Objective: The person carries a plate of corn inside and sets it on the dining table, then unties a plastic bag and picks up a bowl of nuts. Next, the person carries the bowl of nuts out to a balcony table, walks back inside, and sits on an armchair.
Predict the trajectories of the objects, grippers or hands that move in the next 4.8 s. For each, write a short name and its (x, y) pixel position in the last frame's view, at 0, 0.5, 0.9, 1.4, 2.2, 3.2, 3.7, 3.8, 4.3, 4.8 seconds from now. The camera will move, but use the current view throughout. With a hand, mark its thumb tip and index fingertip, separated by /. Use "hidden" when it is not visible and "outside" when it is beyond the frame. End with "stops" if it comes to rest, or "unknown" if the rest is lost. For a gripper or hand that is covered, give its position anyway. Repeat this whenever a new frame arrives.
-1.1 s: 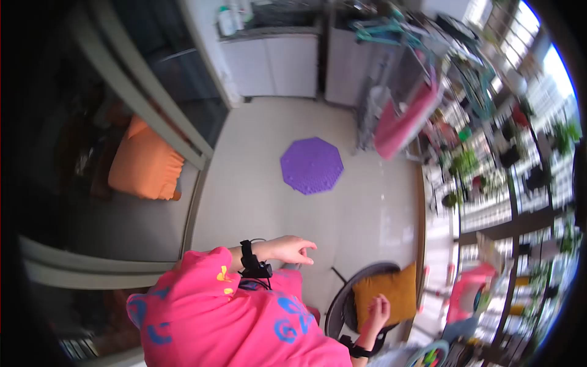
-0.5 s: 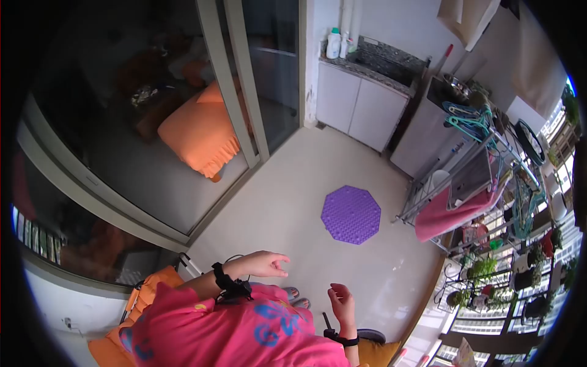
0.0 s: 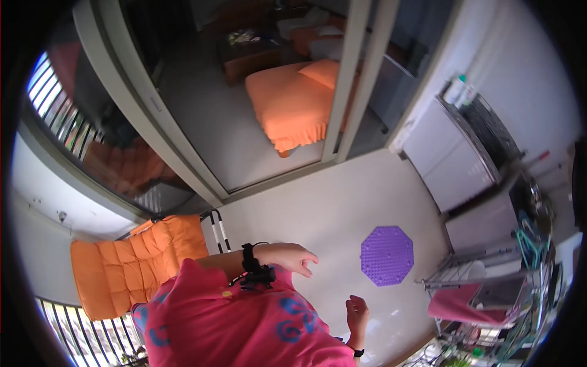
black wrist strap with device: (355, 351) (282, 137) (286, 54) (242, 25) (194, 29) (240, 57) (252, 48) stops
black wrist strap with device and cable: (255, 269) (218, 188) (233, 137) (228, 104) (198, 93) (273, 86) (279, 82) stops
left hand: (309, 273)/(314, 259) (257, 167)/(258, 161) (258, 112)/(255, 111) (241, 85)/(239, 83) (201, 82)/(198, 86) (265, 83)/(264, 84) (269, 79)/(268, 81) stops
right hand: (349, 299)/(352, 294) (293, 176)/(294, 174) (287, 118)/(286, 117) (240, 74)/(239, 74) (207, 73)/(207, 75) (264, 81)/(265, 85) (268, 76)/(267, 81) stops

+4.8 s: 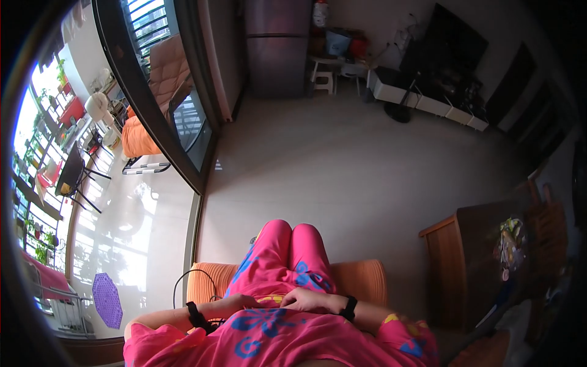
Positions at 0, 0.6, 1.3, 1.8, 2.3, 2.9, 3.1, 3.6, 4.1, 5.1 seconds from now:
black wrist strap with device: (349, 309) (389, 337) (349, 289) (340, 294) (315, 279) (346, 321) (338, 314) stops
black wrist strap with device and cable: (199, 318) (173, 314) (271, 290) (295, 292) (282, 281) (315, 301) (303, 289) (268, 267) (253, 268) (254, 283)
left hand: (257, 309)/(265, 306) (212, 317)/(211, 316) (332, 276)/(336, 264) (347, 294)/(348, 281) (334, 265)/(333, 265) (362, 311)/(367, 307) (350, 283)/(351, 283) (294, 217)/(295, 216) (272, 224)/(270, 220) (244, 263)/(258, 267)
right hand: (282, 309)/(283, 308) (359, 316)/(364, 317) (338, 235)/(337, 236) (344, 239)/(344, 241) (325, 275)/(328, 264) (360, 319)/(363, 318) (358, 343)/(363, 343) (276, 262)/(284, 245) (246, 265)/(250, 255) (250, 276)/(253, 265)

